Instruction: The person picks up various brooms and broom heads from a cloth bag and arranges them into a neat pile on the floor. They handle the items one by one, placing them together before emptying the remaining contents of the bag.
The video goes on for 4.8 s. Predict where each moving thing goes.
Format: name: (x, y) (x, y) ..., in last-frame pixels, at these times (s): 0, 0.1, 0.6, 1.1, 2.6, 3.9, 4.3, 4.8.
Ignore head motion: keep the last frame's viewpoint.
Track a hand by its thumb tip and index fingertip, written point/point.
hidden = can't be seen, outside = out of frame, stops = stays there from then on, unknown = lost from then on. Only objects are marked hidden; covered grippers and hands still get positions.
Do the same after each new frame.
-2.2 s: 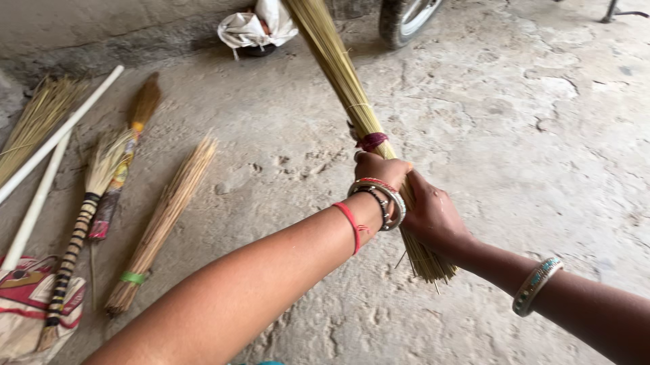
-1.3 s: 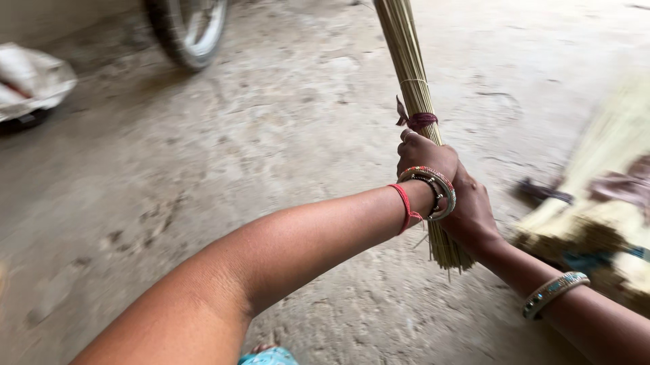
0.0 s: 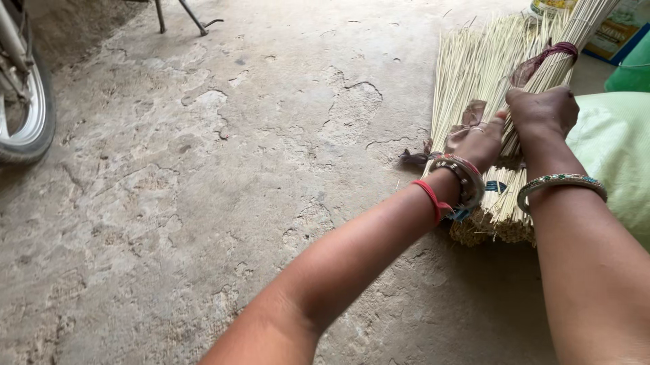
straw bundle with maroon tie: (564, 49) (567, 51) (535, 93) (516, 105) hidden hidden hidden hidden
left hand: (498, 112)/(493, 146) (508, 109)/(484, 138) (513, 124)/(497, 147) (506, 128)/(496, 152) (166, 210)/(170, 202) outside outside outside
right hand: (512, 96)/(540, 102) (515, 100)/(542, 108) (500, 135)/(533, 141) (522, 134)/(514, 155) (214, 195)/(218, 190) outside outside outside

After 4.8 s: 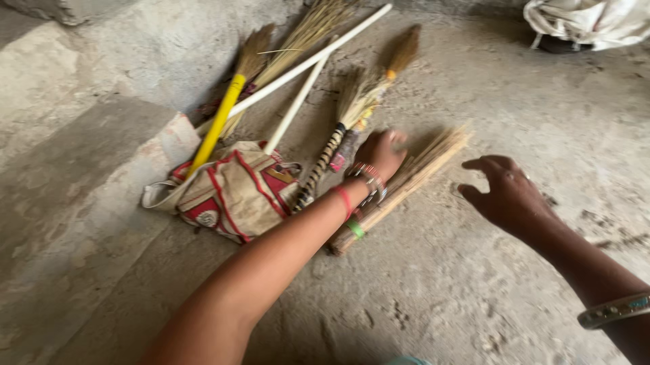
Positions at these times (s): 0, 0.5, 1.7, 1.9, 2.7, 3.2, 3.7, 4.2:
short broom with black-striped handle: (330, 150) (330, 150) (330, 150) (317, 154) (358, 147) (516, 171) outside hidden
left hand: (403, 152)/(399, 141) (281, 129)/(276, 119) (271, 144)/(268, 143) (302, 153)/(305, 154) (361, 128)/(357, 150) (544, 155)/(508, 166) outside unknown
right hand: (459, 190)/(466, 169) (341, 158)/(347, 150) (304, 158)/(308, 159) (315, 168)/(335, 160) (359, 140)/(364, 147) (514, 164)/(519, 165) outside unknown

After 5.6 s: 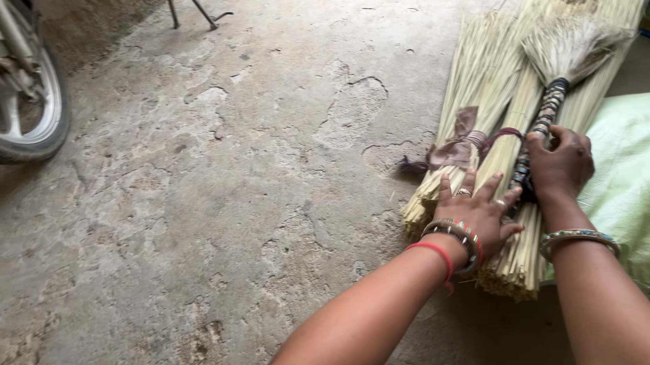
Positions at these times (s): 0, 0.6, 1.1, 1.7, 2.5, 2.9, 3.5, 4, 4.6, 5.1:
left hand: (519, 227)/(519, 187) (333, 216)/(322, 196) (221, 242)/(205, 214) outside outside outside outside outside outside outside
right hand: (534, 136)/(551, 133) (482, 159)/(499, 141) (294, 216)/(299, 194) (67, 312)/(71, 268) outside outside outside outside outside outside

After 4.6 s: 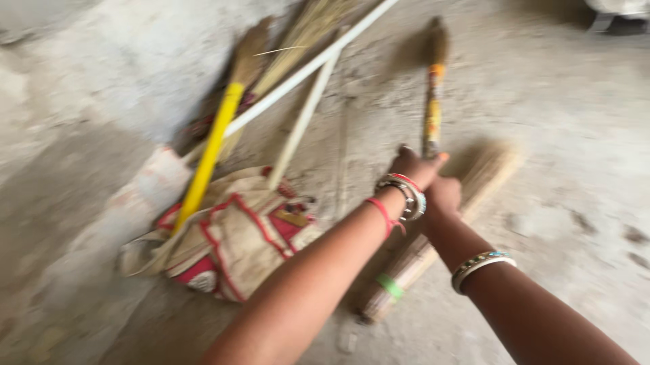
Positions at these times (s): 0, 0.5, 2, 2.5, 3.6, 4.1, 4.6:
grass broom with multicolored handle: (434, 112) (647, 140) hidden hidden hidden hidden hidden
left hand: (445, 157)/(407, 155) outside/(621, 209) unknown
right hand: (421, 170)/(420, 184) outside unknown

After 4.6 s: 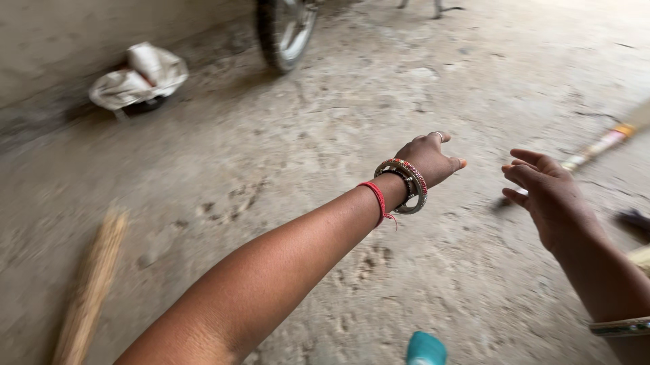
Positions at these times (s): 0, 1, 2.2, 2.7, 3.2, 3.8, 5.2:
left hand: (462, 164)/(442, 139) (157, 239)/(142, 223) outside outside outside outside outside
right hand: (510, 167)/(511, 154) (169, 231)/(173, 223) outside outside outside outside outside

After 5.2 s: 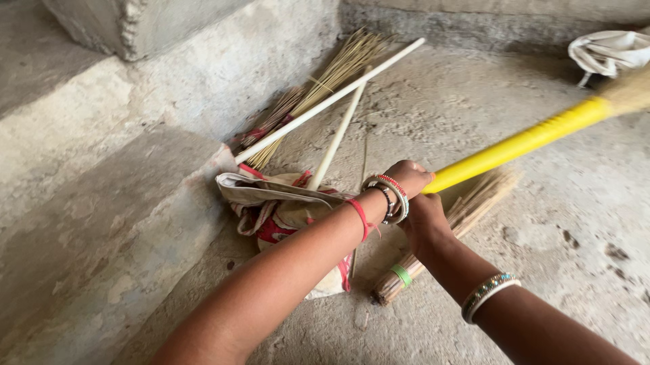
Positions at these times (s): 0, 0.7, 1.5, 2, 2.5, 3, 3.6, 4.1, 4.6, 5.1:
grass broom with yellow handle: (528, 140) outside hidden hidden hidden hidden hidden hidden hidden hidden
left hand: (433, 175)/(426, 178) outside unknown
right hand: (400, 181)/(395, 185) outside unknown

